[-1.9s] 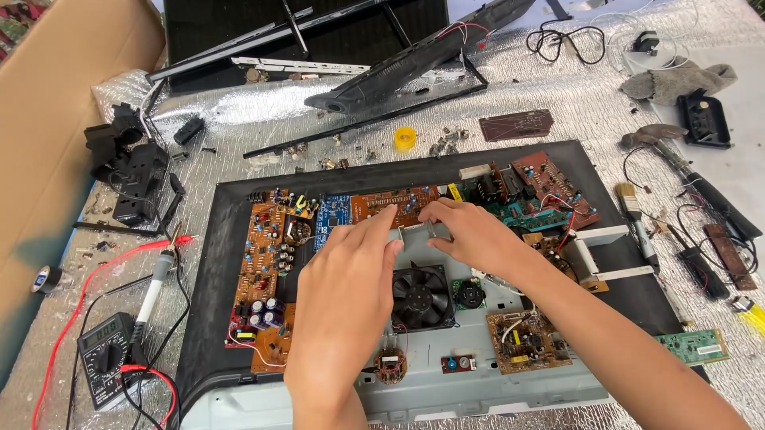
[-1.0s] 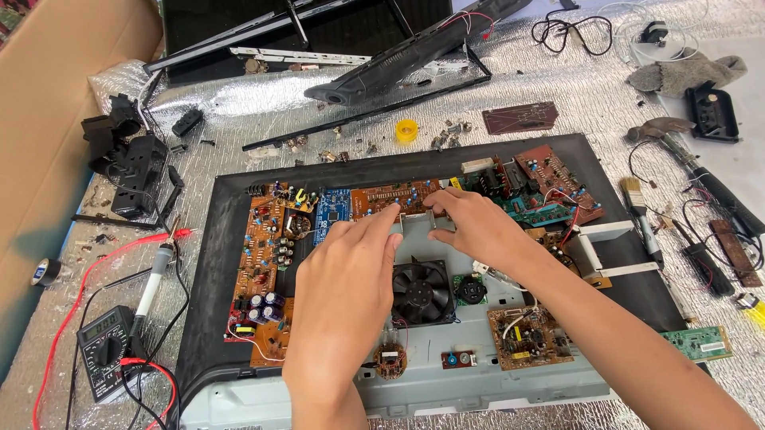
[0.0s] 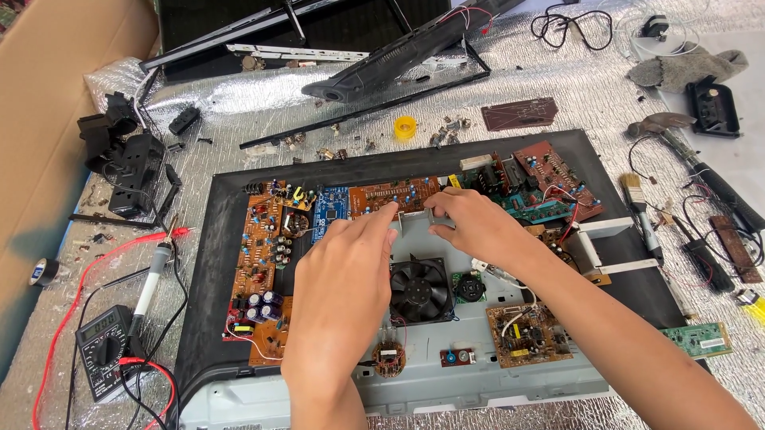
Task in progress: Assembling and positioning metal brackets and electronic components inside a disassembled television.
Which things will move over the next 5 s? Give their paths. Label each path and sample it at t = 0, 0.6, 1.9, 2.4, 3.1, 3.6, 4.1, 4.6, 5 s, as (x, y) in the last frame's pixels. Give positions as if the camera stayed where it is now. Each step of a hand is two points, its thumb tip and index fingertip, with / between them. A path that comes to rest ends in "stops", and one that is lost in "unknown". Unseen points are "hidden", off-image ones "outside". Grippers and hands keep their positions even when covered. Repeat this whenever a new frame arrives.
U-shaped gray metal bracket: (414, 220) (413, 220) (634, 357) (673, 375) (671, 276) (698, 297) (661, 401) (655, 405) (658, 409)
left hand: (388, 237)/(393, 208) (389, 238)/(390, 208) (548, 376)/(537, 365) (566, 390)/(567, 367) (566, 307)/(599, 277) (687, 400)/(617, 239) (588, 378)/(639, 259) (590, 377)/(628, 263) (616, 377)/(631, 265)
right hand: (432, 231)/(427, 208) (433, 230)/(428, 210) (682, 386)/(595, 290) (695, 369)/(690, 311) (604, 327)/(670, 241) (632, 332)/outside (694, 339)/(751, 355) (569, 345)/(687, 379) (595, 369)/(679, 396)

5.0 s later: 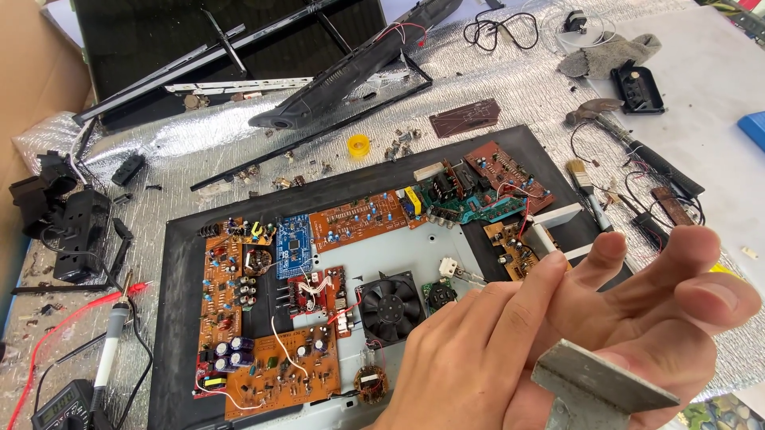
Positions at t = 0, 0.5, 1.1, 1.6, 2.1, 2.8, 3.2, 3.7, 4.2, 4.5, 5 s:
U-shaped gray metal bracket: (592, 394) (523, 232) (418, 242) (423, 245) (448, 249) (478, 225) (459, 236) (451, 241) (450, 243) (454, 239) (456, 245)
left hand: (551, 371)/(551, 258) (567, 385)/(475, 244) (403, 257)/(387, 213) (413, 268)/(390, 225) (416, 258)/(413, 211) (478, 242)/(446, 219) (437, 233)/(429, 213) (430, 230)/(422, 209) (428, 230)/(421, 210) (433, 230)/(422, 201) (435, 235)/(435, 214)
right hand: (537, 364)/(609, 377) (503, 295)/(559, 181) (451, 262)/(458, 221) (448, 252)/(438, 206) (466, 277)/(464, 218) (505, 234)/(500, 187) (477, 259)/(478, 210) (466, 284)/(473, 227) (461, 288)/(468, 234) (462, 279)/(472, 227) (463, 287)/(466, 240)

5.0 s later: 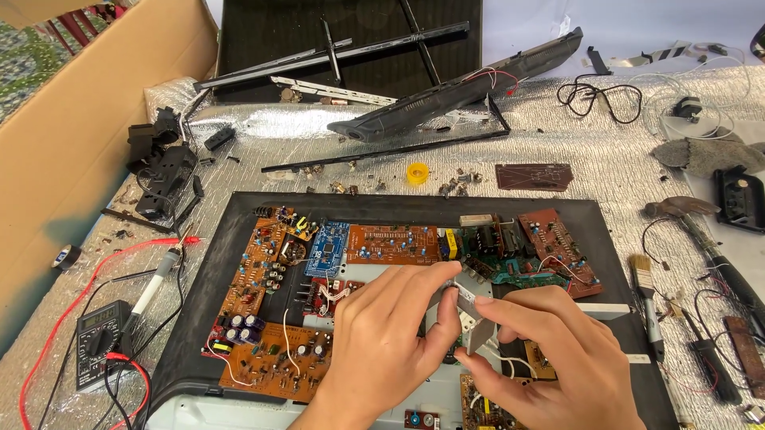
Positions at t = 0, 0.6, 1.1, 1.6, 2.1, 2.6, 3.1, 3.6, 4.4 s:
U-shaped gray metal bracket: (469, 306) (470, 304) (471, 307) (472, 310) (469, 307) (476, 308) (489, 297) (506, 296) (504, 299)
left hand: (450, 289)/(457, 269) (453, 290)/(457, 269) (448, 288)/(457, 271) (446, 293)/(458, 274) (436, 284)/(452, 272) (450, 293)/(457, 271) (457, 306)/(451, 262) (487, 335)/(453, 252) (485, 333)/(466, 270)
right hand: (464, 349)/(480, 305) (470, 345)/(485, 305) (470, 350)/(486, 306) (469, 352)/(487, 308) (469, 351)/(489, 306) (478, 347)/(498, 300) (507, 325)/(520, 272) (553, 308)/(535, 250) (536, 309)/(533, 252)

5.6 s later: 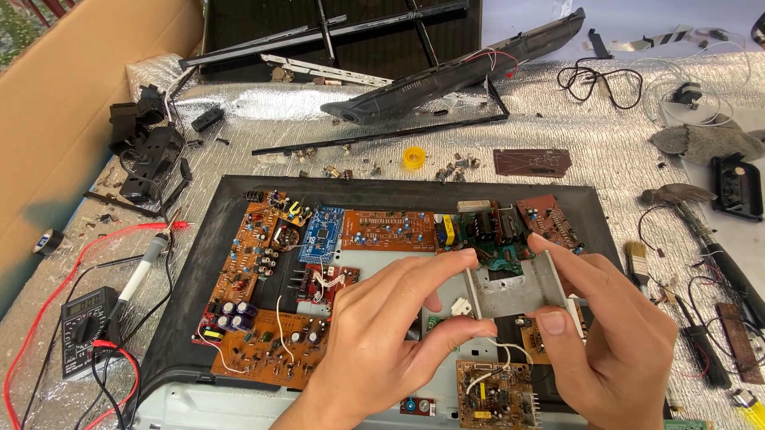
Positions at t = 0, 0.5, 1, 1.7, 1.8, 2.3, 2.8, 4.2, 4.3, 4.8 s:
U-shaped gray metal bracket: (512, 293) (514, 294) (510, 295) (502, 318) (502, 321) (506, 314) (508, 310) stops
left hand: (490, 324)/(469, 257) (493, 330)/(471, 262) (489, 323)/(466, 251) (478, 328)/(458, 257) (482, 332)/(459, 259) (496, 352)/(464, 260) (498, 351)/(465, 265) (496, 344)/(466, 263) (497, 347)/(463, 263) (500, 355)/(467, 267)
right hand: (550, 306)/(549, 243) (553, 305)/(549, 241) (547, 304)/(546, 244) (522, 336)/(540, 283) (522, 346)/(542, 288) (540, 320)/(539, 268) (546, 323)/(540, 257) (566, 328)/(545, 264) stops

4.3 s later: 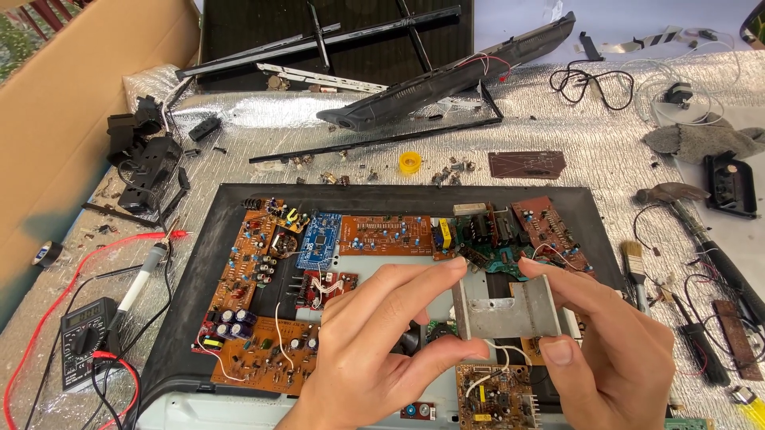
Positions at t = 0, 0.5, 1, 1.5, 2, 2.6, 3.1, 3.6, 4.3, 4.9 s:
U-shaped gray metal bracket: (503, 315) (505, 316) (510, 341) (518, 347) (519, 331) (525, 330) (522, 323) stops
left hand: (488, 351)/(453, 268) (492, 358)/(457, 272) (497, 363)/(469, 276) (511, 375)/(482, 307) (491, 356)/(490, 326) (512, 389)/(484, 313) (490, 345)/(476, 297) (473, 350)/(478, 299) (503, 363)/(482, 305) (505, 373)/(478, 323)
right hand: (556, 327)/(537, 264) (556, 330)/(536, 267) (553, 364)/(545, 291) (546, 364)/(545, 294) (587, 350)/(551, 288) (581, 389)/(568, 311) (552, 383)/(584, 314) (540, 376)/(601, 338) (552, 372)/(581, 324) (547, 364)/(581, 325)

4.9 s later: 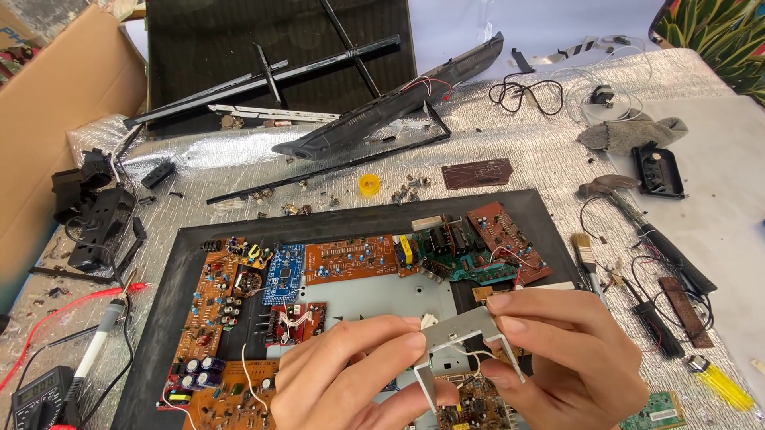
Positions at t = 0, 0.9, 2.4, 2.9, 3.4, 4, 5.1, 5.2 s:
U-shaped gray metal bracket: (459, 331) (465, 333) (455, 330) (460, 335) (467, 341) (470, 347) stops
left hand: (454, 380)/(419, 336) (454, 380)/(427, 333) (426, 351)/(418, 304) (429, 370)/(420, 309) (438, 386)/(427, 315) (446, 392)/(432, 320) (456, 401)/(430, 327) (454, 403)/(433, 330)
right hand: (491, 365)/(514, 323) (496, 365)/(522, 339) (473, 386)/(513, 327) (479, 398)/(518, 351) (490, 408)/(524, 346) (495, 414)/(530, 349) (495, 410)/(521, 341) (492, 408)/(524, 344)

